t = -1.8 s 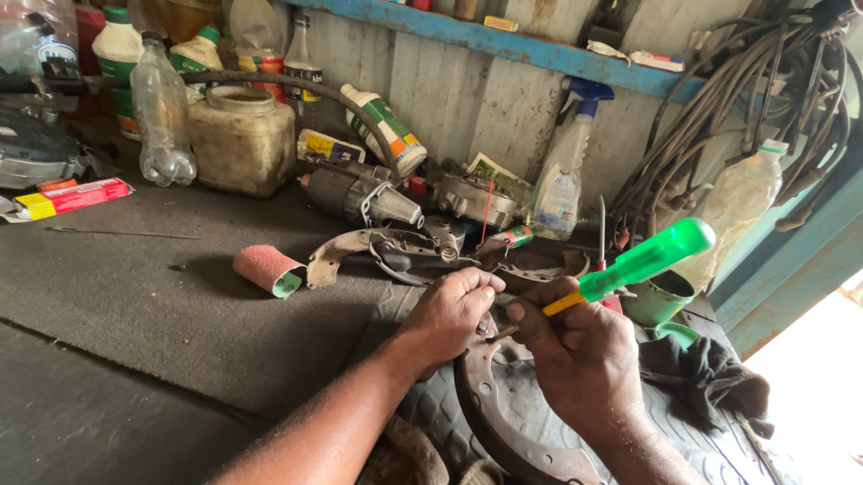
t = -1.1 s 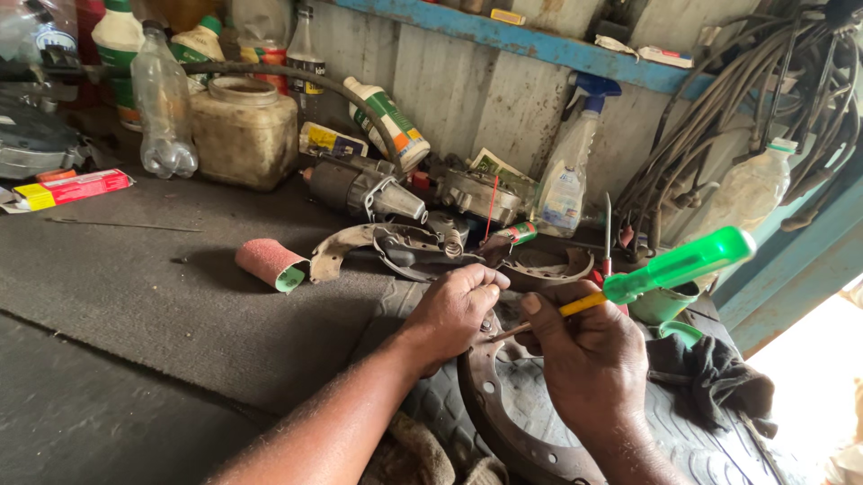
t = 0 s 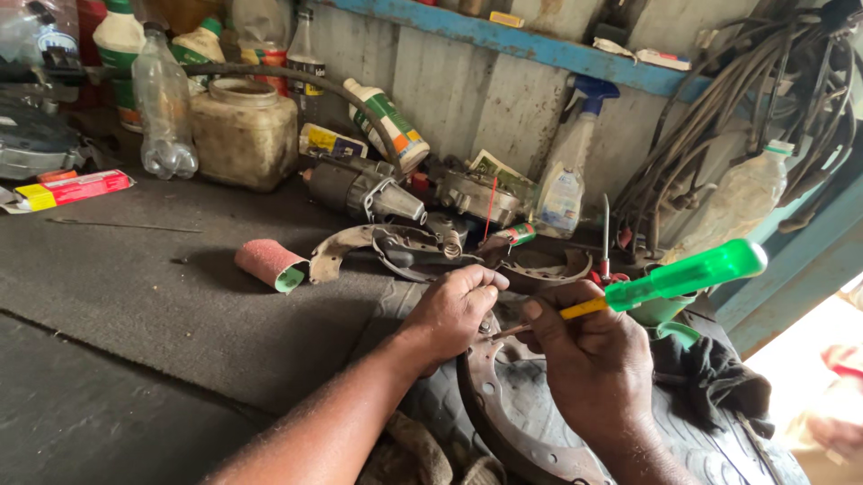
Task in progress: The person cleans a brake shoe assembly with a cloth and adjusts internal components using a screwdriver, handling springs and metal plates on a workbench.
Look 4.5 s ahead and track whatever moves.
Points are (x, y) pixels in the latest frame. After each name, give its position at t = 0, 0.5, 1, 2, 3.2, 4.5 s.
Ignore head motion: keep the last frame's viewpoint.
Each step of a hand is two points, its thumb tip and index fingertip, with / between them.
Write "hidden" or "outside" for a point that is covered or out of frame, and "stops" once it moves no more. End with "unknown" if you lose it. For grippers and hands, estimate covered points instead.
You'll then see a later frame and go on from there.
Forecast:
green-handled screwdriver: (619, 296) (627, 291) (623, 293) (616, 290) hidden (634, 363)
right hand: (531, 305)/(534, 307) (539, 302)/(538, 304) (536, 310)/(531, 304) (530, 306)/(530, 309) (573, 284)/(565, 272) (535, 346)/(536, 317)

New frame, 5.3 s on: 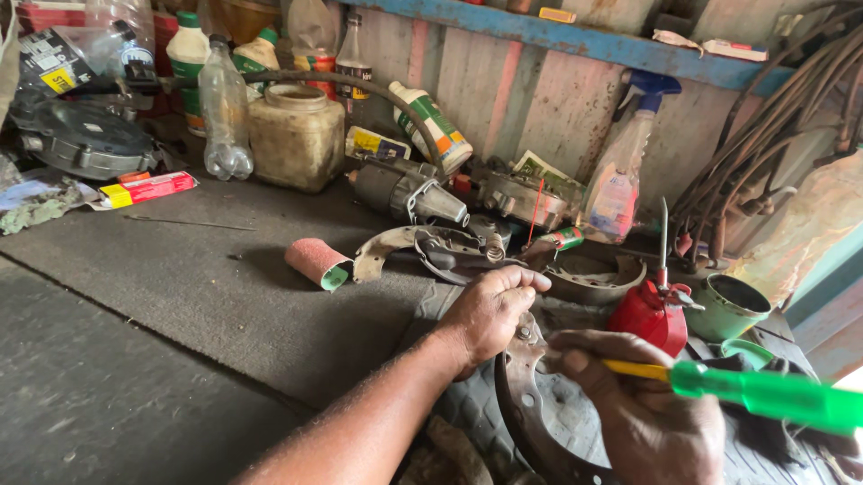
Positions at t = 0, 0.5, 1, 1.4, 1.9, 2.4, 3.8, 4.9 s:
green-handled screwdriver: (686, 379) (689, 401) (721, 374) (660, 396) (717, 373) (684, 372) (631, 333) (680, 334)
left hand: (533, 296)/(549, 294) (529, 295)/(546, 293) (534, 294)/(547, 296) (534, 300)/(546, 300) (531, 305)/(550, 301) (529, 307)/(545, 301) (529, 304)/(552, 295) (526, 273)/(549, 293)
right hand: (572, 362)/(566, 344) (565, 378)/(562, 358) (595, 355)/(589, 341) (569, 373)/(565, 356) (614, 376)/(604, 360) (584, 363)/(582, 356) (612, 384)/(616, 387) (625, 333)/(614, 342)

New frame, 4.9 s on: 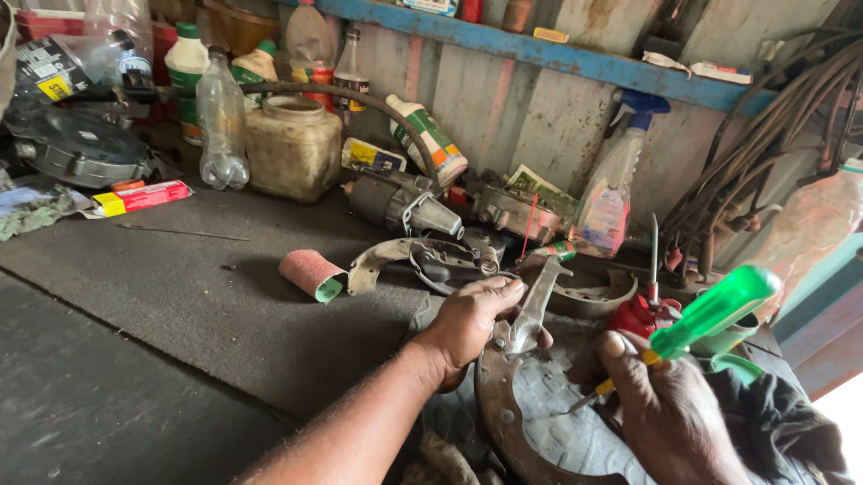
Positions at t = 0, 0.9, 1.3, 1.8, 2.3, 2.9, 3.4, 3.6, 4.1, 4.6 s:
green-handled screwdriver: (666, 345) (602, 377) stops
dirty beige cloth: (445, 462) (445, 462) (603, 380) (529, 304) (529, 336) (537, 382) (523, 353) (529, 352) (554, 407) (544, 401)
left hand: (519, 283)/(540, 303) (510, 274)/(538, 293) (516, 276)/(539, 294) (518, 272)/(532, 299) (511, 277)/(524, 293) (511, 272)/(527, 290) (509, 274)/(527, 294) (512, 274)/(528, 293) (522, 279)/(535, 298) (511, 268)/(530, 286)
right hand: (614, 344)/(603, 353) (568, 432)/(567, 426) (625, 365)/(616, 340) (527, 365)/(508, 319) (530, 396)/(525, 370) (533, 367)/(540, 357) (505, 377)/(498, 335) (519, 378)/(507, 338) (552, 343)/(546, 334) (546, 395)/(538, 377)

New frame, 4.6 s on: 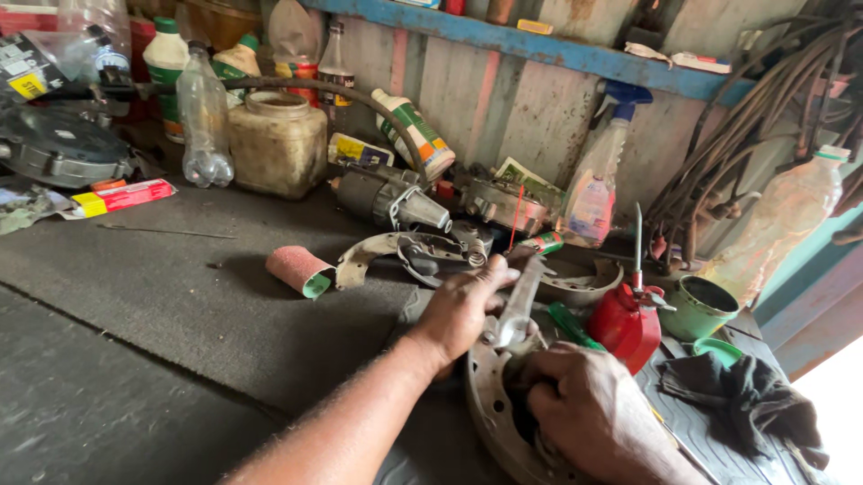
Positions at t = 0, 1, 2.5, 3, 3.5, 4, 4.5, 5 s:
green-handled screwdriver: (591, 346) (591, 346) (649, 310) (604, 370) (590, 387) (595, 419) (620, 394) (614, 424)
left hand: (497, 261)/(517, 278) (485, 250)/(516, 274) (483, 254)/(513, 275) stops
right hand: (535, 385)/(527, 368) (627, 405)/(645, 395) (554, 315)/(569, 309) (520, 346)/(523, 324) (508, 355)/(514, 345) (507, 381)/(513, 375) (522, 357)/(514, 343) (522, 382)/(521, 363)

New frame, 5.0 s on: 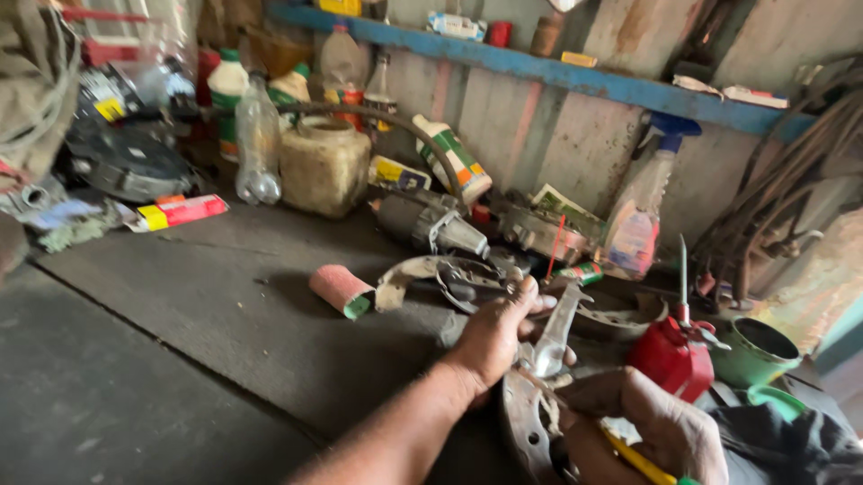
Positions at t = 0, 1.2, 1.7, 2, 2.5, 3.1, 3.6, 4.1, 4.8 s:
green-handled screwdriver: (681, 481) (805, 374) (693, 453) (661, 469) outside outside (774, 466) outside outside
curved brake shoe with lever: (526, 423) (527, 430) (531, 431) (532, 429) (527, 431) (520, 428) (518, 425) (493, 415) (499, 419)
left hand: (528, 281)/(560, 308) (531, 281)/(563, 309) (535, 283)/(567, 309) (538, 283)/(568, 309) (538, 285)/(562, 309) (539, 287)/(567, 306) (544, 319)/(557, 306) (491, 243)/(501, 266) (499, 273)/(512, 280)
right hand: (574, 422)/(574, 402) (578, 392)/(577, 373) (578, 402)/(576, 380) (554, 402)/(558, 386) (558, 420)/(562, 410) (560, 456)/(553, 437) (654, 372)/(650, 355) (581, 405)/(579, 381) (564, 418)/(565, 396)

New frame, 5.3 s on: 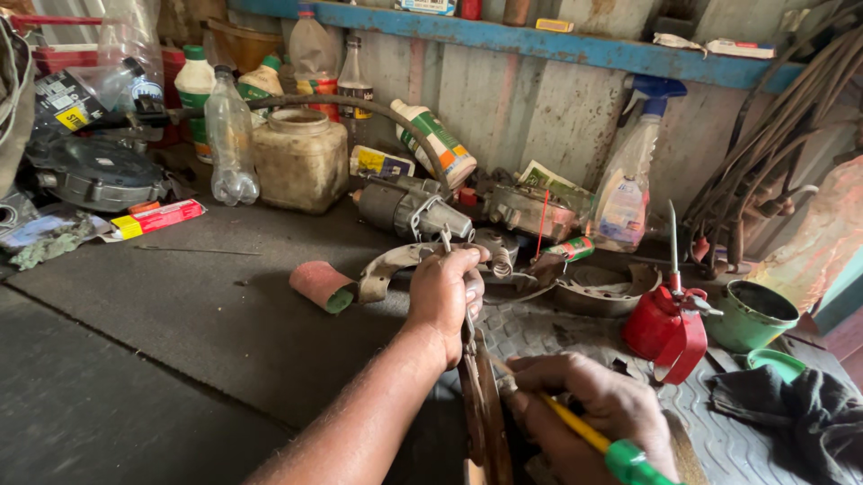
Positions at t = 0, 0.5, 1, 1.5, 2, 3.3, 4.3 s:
green-handled screwdriver: (623, 458) (615, 462) (590, 473) (587, 466) (589, 456) (684, 427) (571, 470)
curved brake shoe with lever: (483, 401) (482, 406) (481, 406) (483, 399) (480, 398) (473, 393) (453, 361)
left hand: (471, 253)/(485, 260) (467, 254)/(479, 259) (462, 258)/(473, 261) (464, 258)/(476, 261) (463, 258)/(476, 260) (457, 231)/(471, 227) (476, 262)/(488, 278)
right hand: (518, 404)/(518, 373) (517, 416)/(515, 396) (506, 416)/(503, 398) (505, 412)/(497, 385) (510, 401)/(502, 372) (558, 387)/(558, 374) (511, 419)/(516, 383)

